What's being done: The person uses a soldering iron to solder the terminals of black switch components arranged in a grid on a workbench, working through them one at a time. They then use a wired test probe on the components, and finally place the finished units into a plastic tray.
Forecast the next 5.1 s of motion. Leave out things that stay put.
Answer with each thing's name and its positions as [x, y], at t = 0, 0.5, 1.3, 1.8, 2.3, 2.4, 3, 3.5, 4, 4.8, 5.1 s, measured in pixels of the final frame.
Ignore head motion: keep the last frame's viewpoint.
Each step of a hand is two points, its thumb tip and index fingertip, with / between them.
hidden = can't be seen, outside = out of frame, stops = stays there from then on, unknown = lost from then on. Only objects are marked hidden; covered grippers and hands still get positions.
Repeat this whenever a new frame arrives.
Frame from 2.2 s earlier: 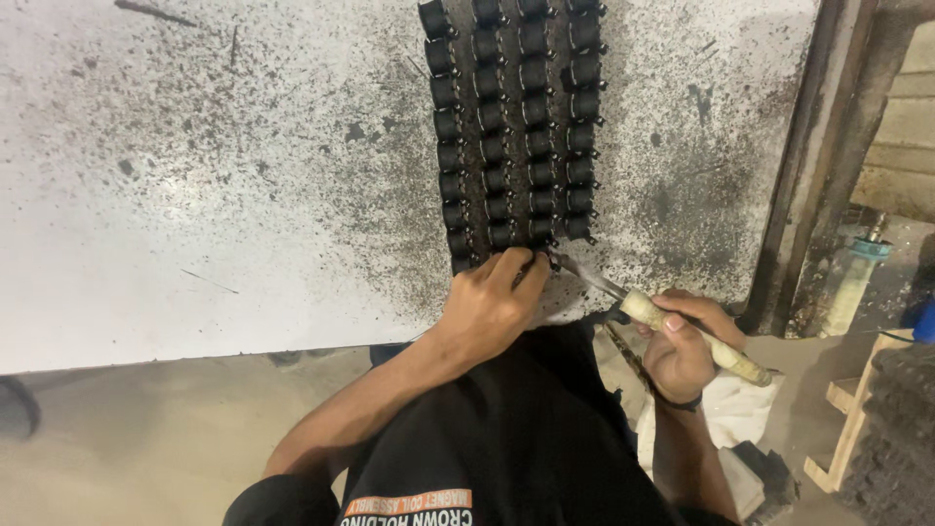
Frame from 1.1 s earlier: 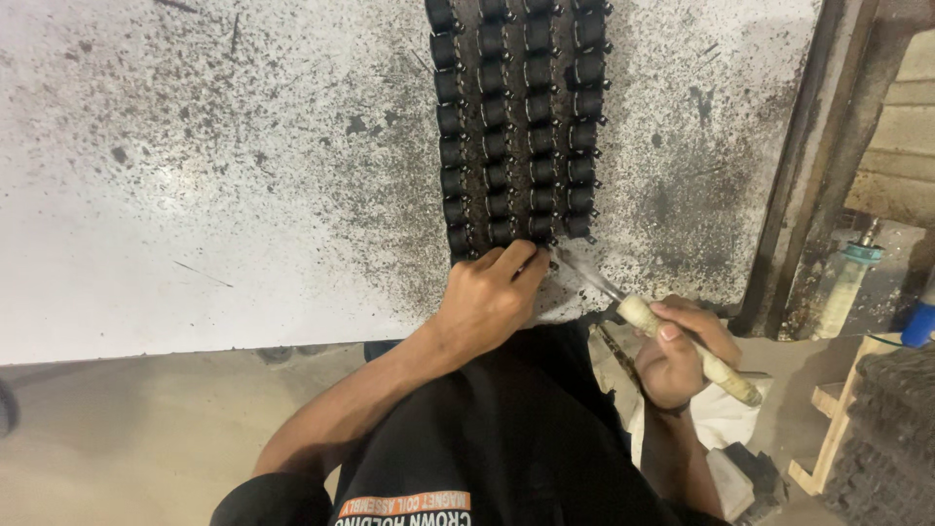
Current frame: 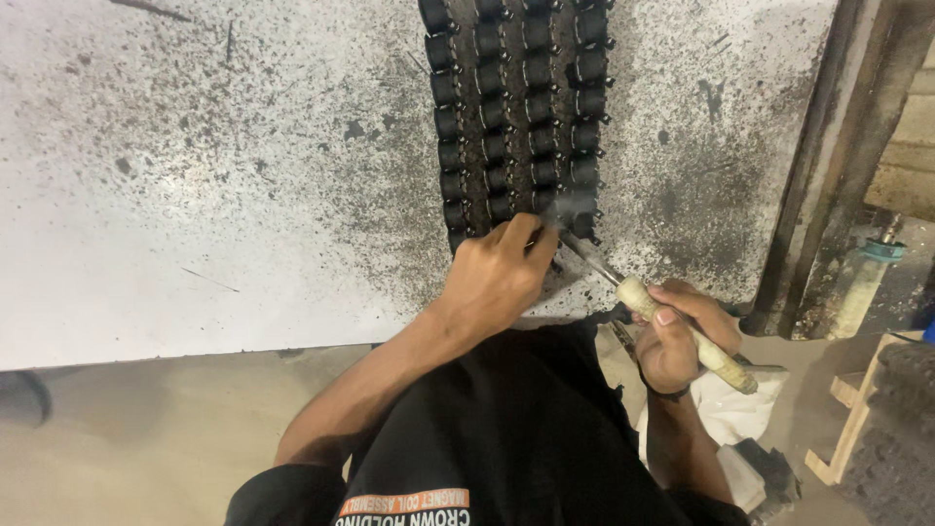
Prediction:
soldering iron with cream handle: [637, 297] [636, 299] [687, 290] [645, 275] [649, 260] [652, 258] [650, 263] [653, 261] [668, 244] [657, 221] [662, 223]
left hand: [531, 262]/[547, 229] [526, 262]/[545, 227] [534, 257]/[546, 226] [530, 229]/[551, 187] [531, 238]/[545, 198] [532, 233]/[547, 196] [539, 230]/[548, 200] [536, 224]/[552, 198] [552, 243]/[567, 217] [540, 203]/[545, 184] [536, 193]/[550, 167]
right hand: [669, 315]/[660, 291] [670, 318]/[668, 296] [723, 311]/[719, 296] [676, 293]/[675, 272] [688, 274]/[678, 259] [690, 272]/[681, 258] [696, 278]/[685, 260] [686, 279]/[677, 261] [714, 267]/[713, 245] [699, 230]/[685, 219] [698, 236]/[690, 223]

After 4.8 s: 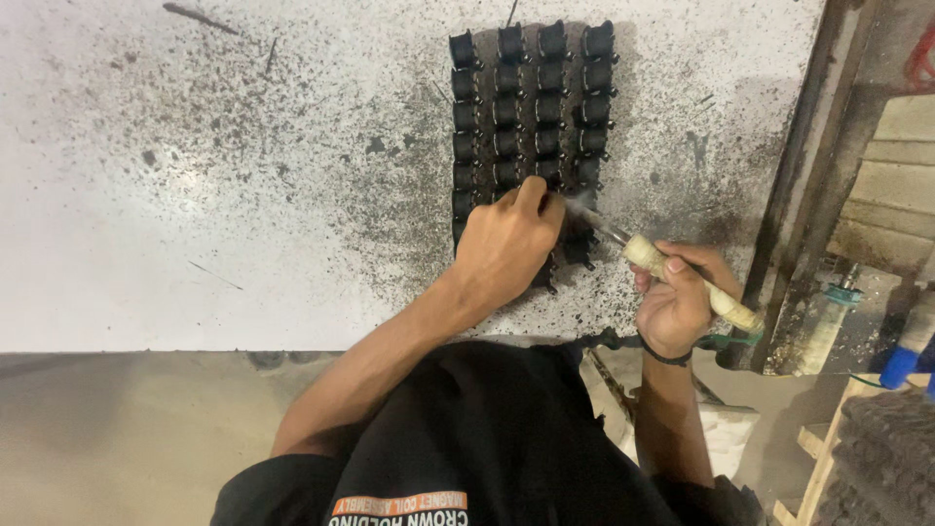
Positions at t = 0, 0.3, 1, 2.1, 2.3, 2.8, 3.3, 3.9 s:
soldering iron with cream handle: [643, 254] [647, 256] [639, 262] [639, 229] [646, 227] [649, 222] [658, 221] [690, 206]
left hand: [537, 228]/[542, 212] [534, 219]/[548, 196] [537, 217]/[552, 193] [545, 188]/[553, 170] [544, 185]/[554, 166] [541, 192]/[543, 180] [544, 191]/[547, 182] [541, 187]/[554, 168]
right hand: [681, 264]/[668, 254] [680, 270]/[672, 258] [675, 276]/[672, 259] [673, 245]/[666, 232] [680, 238]/[672, 226] [688, 229]/[676, 221] [689, 234]/[678, 220] [721, 224]/[716, 206]

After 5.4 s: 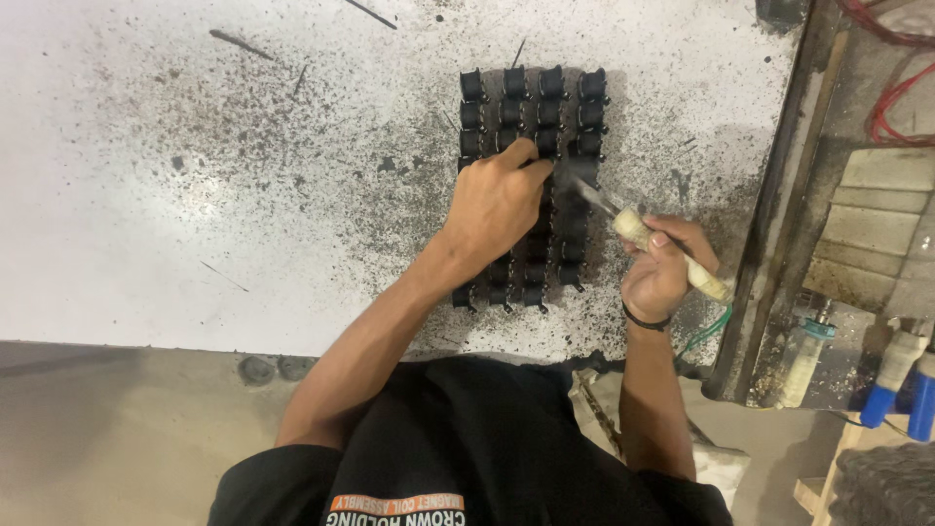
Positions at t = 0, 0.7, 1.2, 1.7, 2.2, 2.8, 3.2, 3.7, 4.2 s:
soldering iron with cream handle: [631, 226] [670, 210] [630, 202] [630, 199] [632, 201] [664, 194] [639, 172] stops
left hand: [532, 178]/[544, 168] [542, 170]/[572, 157] [525, 151]/[543, 138] [535, 155]/[561, 139] [533, 151]/[552, 140] [543, 142]/[544, 136] [557, 56]/[591, 28] [545, 121]/[551, 115] [547, 121]/[551, 118]
right hand: [667, 238]/[659, 225] [701, 227]/[697, 212] [659, 217]/[655, 202] [662, 213]/[651, 197] [665, 214]/[659, 200] [693, 207]/[691, 190] [665, 187]/[663, 172] stops

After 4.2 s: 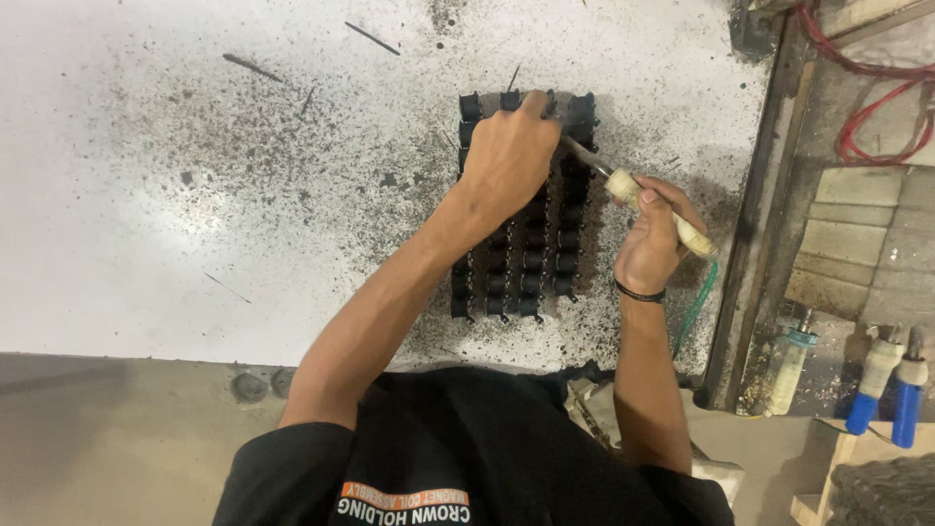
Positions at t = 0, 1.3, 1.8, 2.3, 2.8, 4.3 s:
soldering iron with cream handle: [624, 187] [631, 160] [627, 154] [632, 156] [623, 156] [652, 161]
left hand: [539, 140]/[544, 137] [560, 40]/[588, 8] [538, 103]/[540, 106] [539, 109]/[562, 101] [534, 100]/[537, 99] [567, 111]/[569, 111]
right hand: [651, 197]/[646, 184] [651, 171]/[652, 154] [652, 162]/[647, 148] [657, 164]/[652, 152] [650, 165]/[647, 152] [681, 168]/[676, 159]

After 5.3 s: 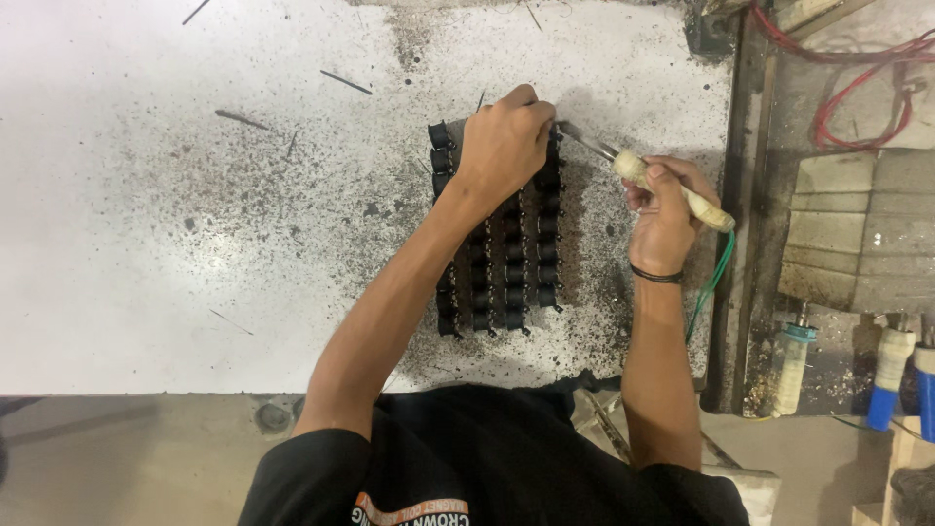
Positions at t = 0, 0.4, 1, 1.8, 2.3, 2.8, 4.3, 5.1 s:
soldering iron with cream handle: [631, 167] [642, 192] [633, 190] [633, 193] [637, 215] [634, 215] [635, 243] [634, 247]
left hand: [544, 122]/[547, 122] [538, 139]/[536, 130] [544, 149]/[548, 150] [546, 148]/[548, 145] [542, 173]/[546, 167] [546, 177]/[552, 172] [547, 205]/[555, 193] [545, 205]/[558, 192]
right hand: [659, 168]/[655, 165] [680, 192]/[674, 185] [659, 193]/[653, 185] [660, 195]/[655, 187] [667, 220]/[663, 212] [663, 218]/[656, 212] [667, 249]/[661, 244] [671, 255]/[666, 248]

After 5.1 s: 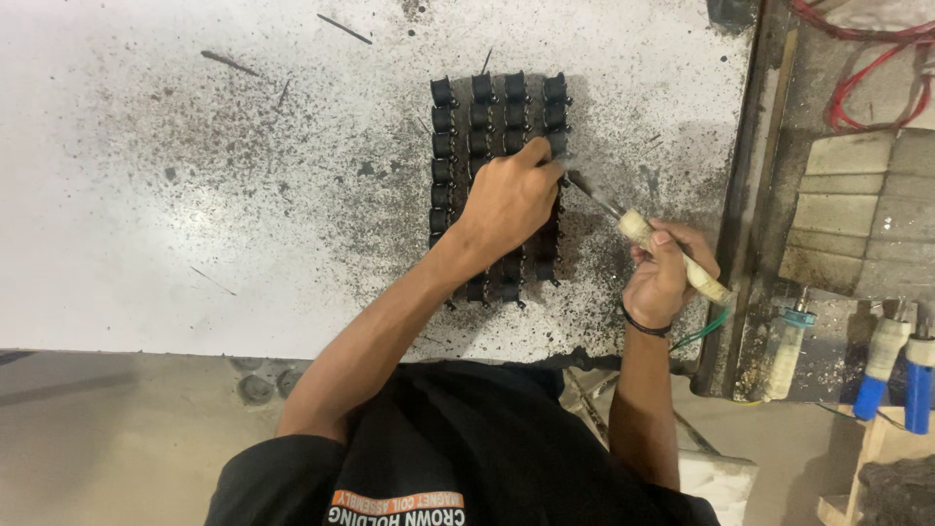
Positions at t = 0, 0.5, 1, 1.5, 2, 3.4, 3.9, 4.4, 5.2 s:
soldering iron with cream handle: [634, 226] [634, 227] [639, 224] [677, 232] [634, 249] [628, 257] [629, 256] [636, 276] [633, 280]
left hand: [547, 177]/[560, 165] [552, 169]/[552, 165] [555, 171]/[554, 166] [550, 173]/[546, 164] [545, 207]/[553, 195] [549, 200]/[551, 195] [546, 199]/[552, 190] [538, 231]/[552, 217] [543, 228]/[550, 223]
right hand: [671, 236]/[666, 229] [661, 234]/[659, 225] [671, 233]/[664, 227] [703, 244]/[699, 237] [666, 259]/[660, 250] [657, 269]/[656, 258] [655, 268]/[654, 259] [666, 289]/[661, 280] [667, 292]/[663, 284]

